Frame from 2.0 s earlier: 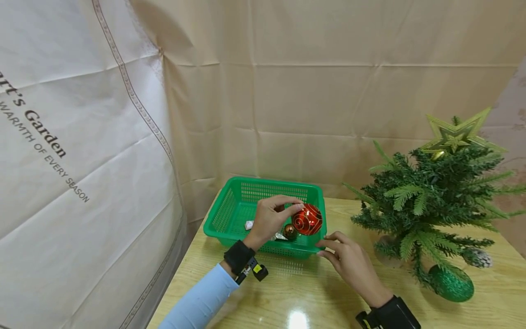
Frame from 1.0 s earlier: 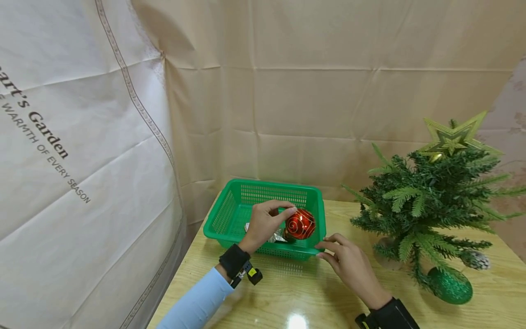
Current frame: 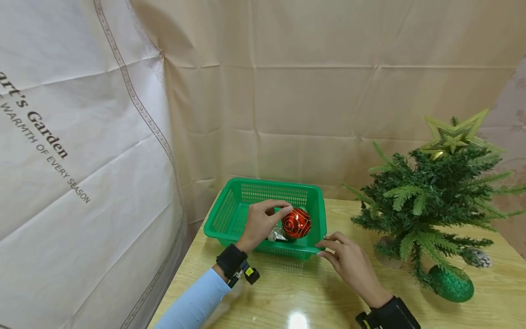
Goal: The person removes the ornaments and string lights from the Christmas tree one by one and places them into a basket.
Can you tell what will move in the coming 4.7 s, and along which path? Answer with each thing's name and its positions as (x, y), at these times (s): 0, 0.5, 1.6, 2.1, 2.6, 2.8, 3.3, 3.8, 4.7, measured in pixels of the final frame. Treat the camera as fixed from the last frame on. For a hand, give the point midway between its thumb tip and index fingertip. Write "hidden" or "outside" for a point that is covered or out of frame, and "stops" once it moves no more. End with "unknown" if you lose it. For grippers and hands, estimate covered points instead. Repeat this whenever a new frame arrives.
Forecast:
red bauble with gold swirls: (297, 223) (293, 223) (285, 225) (278, 226) (273, 227) (272, 226) (267, 228) (264, 228) (260, 229)
left hand: (291, 208) (288, 209) (280, 210) (274, 211) (271, 212) (270, 212) (266, 214) (263, 215) (257, 216)

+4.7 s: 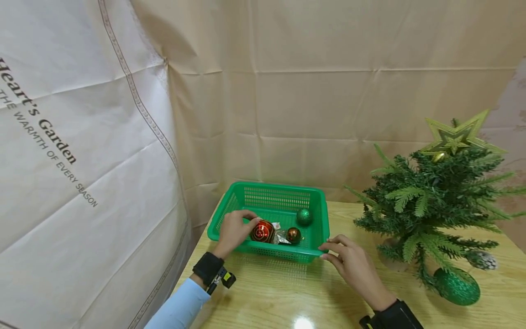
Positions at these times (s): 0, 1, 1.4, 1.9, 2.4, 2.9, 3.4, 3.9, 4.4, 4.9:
red bauble with gold swirls: (263, 232) (262, 229) (261, 229) (263, 224) (241, 231) stops
large green glitter bauble: (457, 286) (457, 286) (457, 286) (457, 286) (457, 286) (457, 286) (457, 286) (454, 280) (459, 283) (469, 286)
left hand: (260, 219) (257, 220) (257, 220) (277, 219) (353, 243) (393, 256) (386, 256) (381, 255) stops

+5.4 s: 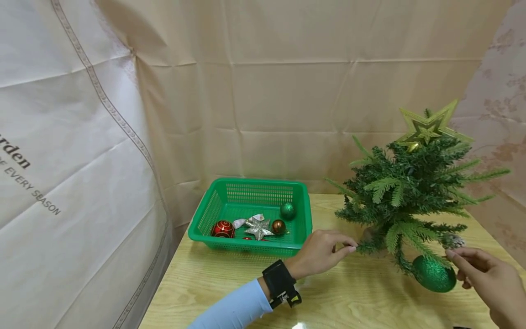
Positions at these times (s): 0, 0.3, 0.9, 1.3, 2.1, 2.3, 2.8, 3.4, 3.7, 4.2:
large green glitter bauble: (434, 273) (436, 277) (437, 273) (433, 262) (447, 275) (446, 273) (425, 281) (410, 274) (411, 275) (420, 275)
right hand: (448, 250) (450, 251) (452, 250) (458, 242) (465, 243) (464, 245) (450, 248) (431, 245) (429, 247) (448, 252)

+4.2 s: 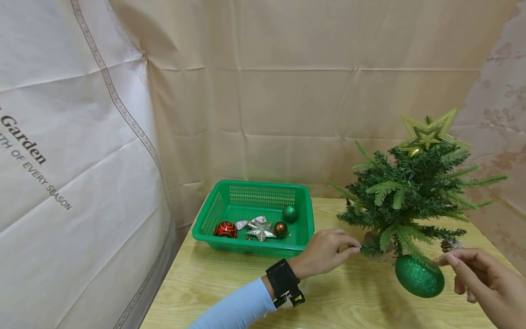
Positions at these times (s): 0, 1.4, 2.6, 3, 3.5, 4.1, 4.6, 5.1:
large green glitter bauble: (420, 275) (431, 297) (367, 277) (357, 268) (353, 265) (338, 255) (322, 240) (307, 224)
left hand: (360, 249) (359, 250) (365, 260) (360, 255) (355, 251) (337, 240) (319, 225) (303, 210)
right hand: (447, 255) (455, 260) (372, 245) (363, 244) (359, 242) (356, 241) (344, 246) (310, 251)

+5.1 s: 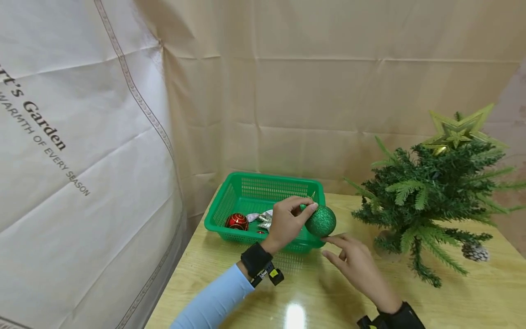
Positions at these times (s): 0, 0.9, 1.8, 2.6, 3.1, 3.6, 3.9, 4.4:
large green glitter bauble: (321, 221) (315, 217) (310, 217) (301, 217) (297, 216) (295, 217) (292, 219) (290, 219)
left hand: (317, 207) (310, 201) (305, 202) (296, 201) (291, 202) (289, 203) (287, 203) (283, 205)

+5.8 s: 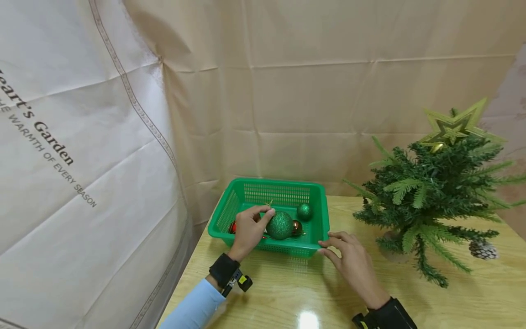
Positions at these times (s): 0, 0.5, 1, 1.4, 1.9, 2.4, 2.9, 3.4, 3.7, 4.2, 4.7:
left hand: (275, 211) (276, 212) (274, 213) (272, 215) (270, 215) (270, 217) (305, 227) (366, 244) (383, 249) (386, 252) (377, 241)
right hand: (321, 249) (321, 249) (321, 249) (321, 249) (321, 249) (320, 249) (365, 257) (492, 260) (520, 240) (506, 230) (502, 237)

